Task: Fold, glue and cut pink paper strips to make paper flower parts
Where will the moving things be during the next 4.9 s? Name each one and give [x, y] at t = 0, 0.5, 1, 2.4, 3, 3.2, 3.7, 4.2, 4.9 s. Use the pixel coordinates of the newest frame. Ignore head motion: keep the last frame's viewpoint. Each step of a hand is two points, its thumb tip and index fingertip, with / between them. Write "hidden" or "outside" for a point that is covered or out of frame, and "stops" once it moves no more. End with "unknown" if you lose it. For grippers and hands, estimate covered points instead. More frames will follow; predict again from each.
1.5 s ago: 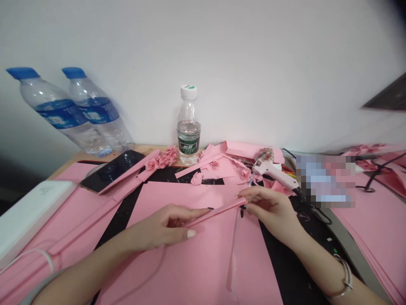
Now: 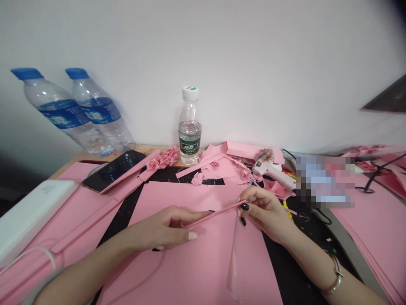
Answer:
white hot glue gun: [271, 169] [271, 169] [271, 169] [271, 169] [271, 169] [271, 169] [271, 169] [269, 167] [246, 164]
folded pink paper strip: [206, 218] [206, 218] [204, 220] [201, 237] [201, 234] [199, 222] [194, 208] stops
right hand: [242, 206]/[241, 204] [244, 205]/[242, 203] [242, 204]/[237, 202] [233, 203]/[238, 218] [228, 203]/[232, 222] [232, 198]/[232, 213] [251, 191]/[248, 195] [275, 172]/[279, 165] [251, 170]/[251, 159]

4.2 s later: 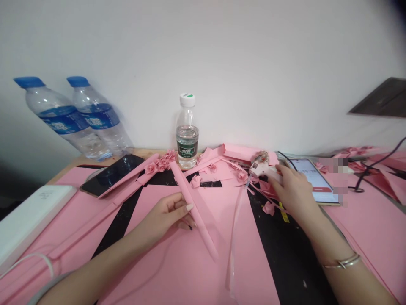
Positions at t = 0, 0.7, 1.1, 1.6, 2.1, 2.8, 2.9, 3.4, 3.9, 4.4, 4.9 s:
white hot glue gun: [264, 169] [242, 167] [245, 168] stops
folded pink paper strip: [192, 208] [194, 209] [193, 208] [189, 206] [191, 202] [200, 196] [198, 196] [175, 188] [167, 188] [166, 188] [170, 191]
scissors with red and yellow handles: [282, 177] [282, 177] [272, 177] hidden hidden [264, 188] [261, 189] [257, 199] [248, 206] [247, 208] [245, 211]
left hand: [199, 205]/[195, 208] [199, 207]/[196, 210] [199, 205]/[197, 207] [196, 201]/[196, 198] [196, 201]/[193, 206] [205, 194]/[205, 199] [210, 199]/[210, 204] [201, 194]/[203, 202] [198, 192]/[201, 197] [202, 195]/[204, 200] [206, 200]/[207, 204]
right hand: [270, 174]/[274, 167] [247, 173]/[247, 161] [276, 176]/[276, 175] unknown

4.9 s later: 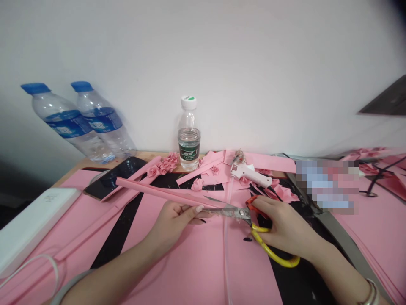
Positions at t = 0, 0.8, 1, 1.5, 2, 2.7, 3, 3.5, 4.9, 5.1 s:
folded pink paper strip: [171, 195] [176, 193] [176, 193] [177, 193] [171, 198] [176, 200] [176, 200] [181, 203] [191, 203] [191, 200]
scissors with red and yellow handles: [249, 217] [249, 218] [249, 218] [248, 219] [246, 218] [244, 223] [242, 221] [239, 226] [245, 224] [247, 221]
left hand: [208, 205]/[209, 209] [208, 204]/[210, 206] [207, 203]/[210, 207] [207, 205]/[208, 210] [207, 209]/[208, 211] [210, 213]/[214, 217] [212, 216]/[216, 216] [216, 220]/[222, 223] [207, 213]/[210, 210] [205, 208]/[207, 209]
right hand: [260, 227]/[257, 222] [261, 228]/[259, 225] [258, 228]/[261, 226] [254, 227]/[263, 227] [254, 231]/[253, 222] [248, 234]/[257, 231] [248, 237]/[252, 227] [238, 240]/[251, 233] [253, 235]/[253, 229] [253, 234]/[256, 227]

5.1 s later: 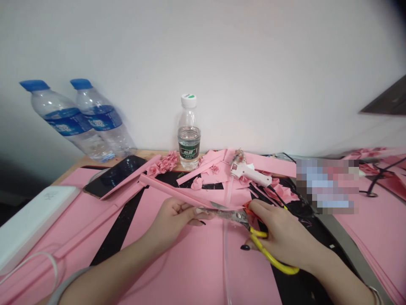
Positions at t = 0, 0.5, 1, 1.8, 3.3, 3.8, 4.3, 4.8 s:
folded pink paper strip: [190, 199] [190, 198] [190, 199] [190, 190] [190, 201] [194, 212] [207, 207] [208, 213]
scissors with red and yellow handles: [247, 220] [243, 220] [240, 221] [248, 217] [241, 221] [238, 224] [246, 221] [243, 224]
left hand: [204, 207]/[207, 207] [203, 206]/[204, 207] [206, 205]/[209, 206] [197, 191]/[196, 195] [208, 212]/[210, 211] [213, 220]/[214, 219] [205, 203]/[204, 205] [209, 211]/[211, 215]
right hand: [253, 233]/[256, 226] [246, 233]/[252, 226] [247, 233]/[250, 228] [256, 226]/[258, 225] [241, 240]/[247, 223] [235, 244]/[249, 231] [244, 233]/[259, 228] [239, 241]/[253, 231]

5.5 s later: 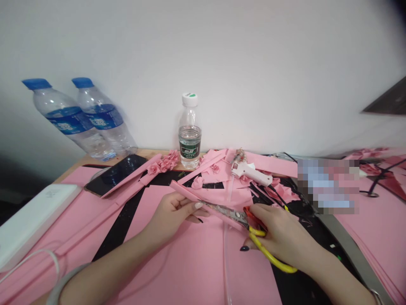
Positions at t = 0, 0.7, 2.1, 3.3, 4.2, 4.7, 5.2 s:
folded pink paper strip: [213, 211] [213, 215] [217, 227] [218, 229] [228, 231] [184, 214] [190, 209]
scissors with red and yellow handles: [246, 220] [246, 222] [237, 226] [232, 223] [256, 205] [264, 193] [259, 216]
left hand: [204, 201]/[203, 204] [211, 208]/[208, 213] [219, 225]/[224, 226] [219, 226]/[225, 232] [215, 217]/[211, 222] [195, 191]/[196, 191] [201, 203]/[202, 203]
right hand: [243, 239]/[259, 230] [243, 235]/[258, 231] [230, 246]/[248, 234] [224, 240]/[245, 232] [241, 212]/[262, 211] [256, 201]/[265, 212] [253, 227]/[265, 228]

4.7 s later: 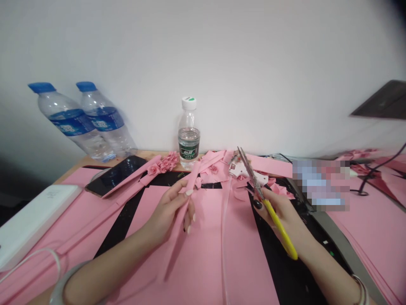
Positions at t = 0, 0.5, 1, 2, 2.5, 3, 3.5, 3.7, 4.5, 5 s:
folded pink paper strip: [183, 212] [189, 207] [198, 202] stops
scissors with red and yellow handles: [260, 191] [255, 213] [250, 221] [250, 212] [245, 220] [246, 218] [247, 221] [247, 220] [246, 219] [268, 195]
left hand: [194, 190]/[195, 190] [200, 201]/[201, 202] [200, 203]/[192, 220] [197, 199]/[195, 213] [197, 200]/[190, 218] [193, 204]/[189, 219] [196, 205]/[190, 223] [196, 205]/[190, 223] [191, 207]/[190, 219] [190, 204]/[191, 219]
right hand: [252, 199]/[261, 209] [249, 224]/[261, 225] [243, 235]/[256, 232] [241, 226]/[254, 224] [236, 236]/[250, 230] [244, 238]/[255, 226] [235, 233]/[256, 231] [236, 227]/[259, 232] [246, 237]/[257, 227] [275, 199]/[258, 219]

